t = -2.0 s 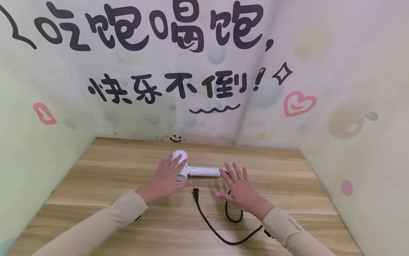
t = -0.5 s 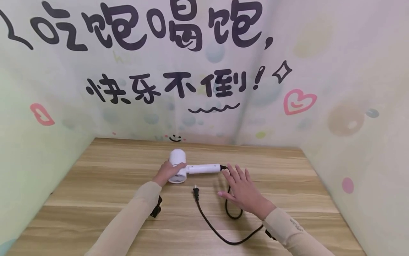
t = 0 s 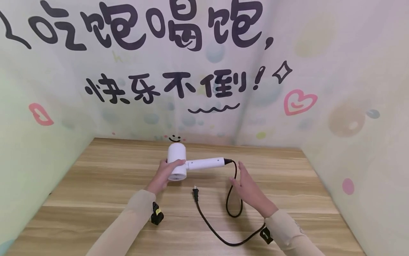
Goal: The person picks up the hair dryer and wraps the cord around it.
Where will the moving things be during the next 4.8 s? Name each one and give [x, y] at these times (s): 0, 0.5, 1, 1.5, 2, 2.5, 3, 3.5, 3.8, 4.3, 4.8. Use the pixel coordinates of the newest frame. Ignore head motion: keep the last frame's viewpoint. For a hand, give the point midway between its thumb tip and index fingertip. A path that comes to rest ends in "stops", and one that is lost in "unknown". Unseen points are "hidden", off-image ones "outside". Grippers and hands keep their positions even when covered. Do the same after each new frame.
white hair dryer with black cord: [187, 165] [189, 164] [188, 163] [197, 171] [201, 173] [203, 172] [201, 174] [198, 172] [199, 174] [201, 175] [201, 177]
left hand: [178, 160] [179, 155] [179, 153] [188, 160] [194, 162] [194, 164] [193, 162] [190, 162] [190, 164] [193, 165] [193, 162]
right hand: [233, 169] [235, 173] [230, 183] [224, 175] [211, 179] [205, 180] [204, 184] [203, 184] [205, 179] [210, 183] [216, 180]

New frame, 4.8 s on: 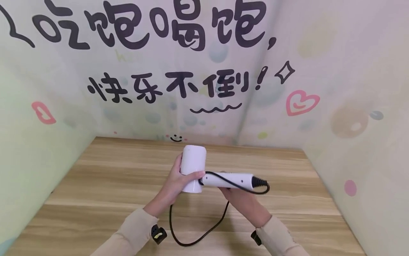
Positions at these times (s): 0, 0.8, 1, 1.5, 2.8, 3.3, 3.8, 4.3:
white hair dryer with black cord: [204, 177] [207, 182] [207, 182] [206, 176] [199, 168] [200, 170] [203, 174] [207, 181]
left hand: [195, 161] [201, 164] [199, 163] [200, 157] [189, 153] [190, 155] [193, 156] [200, 161]
right hand: [218, 180] [223, 177] [222, 176] [222, 168] [202, 184] [200, 191] [205, 187] unknown

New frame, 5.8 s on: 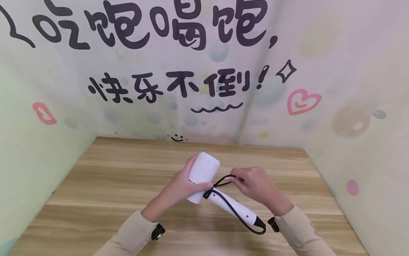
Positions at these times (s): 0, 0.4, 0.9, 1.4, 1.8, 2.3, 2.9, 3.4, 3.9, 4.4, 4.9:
white hair dryer with black cord: [210, 190] [207, 184] [201, 177] [200, 173] [201, 171] [202, 172] [204, 176] [205, 179] [206, 184] [208, 190] [207, 193]
left hand: [205, 168] [202, 164] [195, 158] [193, 154] [191, 154] [191, 154] [193, 158] [194, 160] [199, 163] [203, 167] [204, 171]
right hand: [228, 181] [226, 183] [218, 192] [208, 197] [201, 201] [204, 199] [204, 194] [203, 186] unknown

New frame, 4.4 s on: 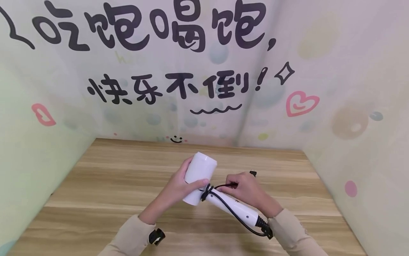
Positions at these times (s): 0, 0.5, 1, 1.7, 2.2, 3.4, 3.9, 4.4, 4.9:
white hair dryer with black cord: [207, 191] [206, 194] [208, 197] [206, 189] [202, 181] [201, 177] [202, 180] [207, 193] [205, 195]
left hand: [203, 168] [203, 172] [206, 174] [201, 167] [195, 161] [191, 159] [193, 161] [203, 171] [203, 173]
right hand: [224, 191] [224, 189] [223, 190] [221, 189] [217, 192] [204, 194] [204, 198] [209, 206] [215, 195]

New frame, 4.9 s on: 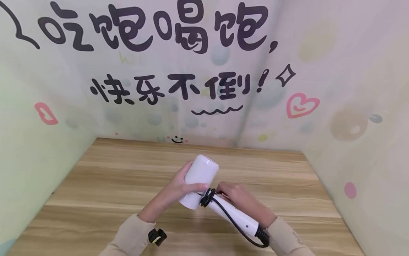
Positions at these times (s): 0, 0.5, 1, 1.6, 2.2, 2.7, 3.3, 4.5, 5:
white hair dryer with black cord: [206, 195] [207, 204] [207, 199] [207, 201] [205, 189] [200, 180] [198, 176] [207, 187] [207, 198]
left hand: [204, 173] [208, 181] [206, 177] [206, 179] [200, 168] [191, 161] [187, 158] [199, 166] [205, 174]
right hand: [216, 195] [223, 187] [221, 187] [219, 192] [214, 196] [209, 192] [205, 198] unknown

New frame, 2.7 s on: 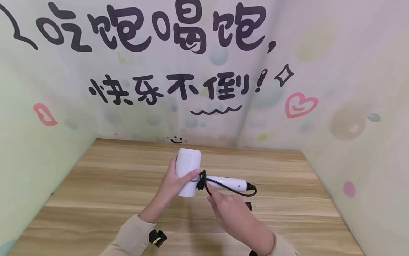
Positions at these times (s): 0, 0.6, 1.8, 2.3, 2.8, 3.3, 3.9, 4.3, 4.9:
white hair dryer with black cord: [199, 180] [197, 176] [206, 187] [206, 198] [207, 202] [205, 197] [200, 190] stops
left hand: [190, 162] [186, 158] [198, 166] [204, 174] [205, 179] [199, 175] [192, 173] [189, 173] [186, 171]

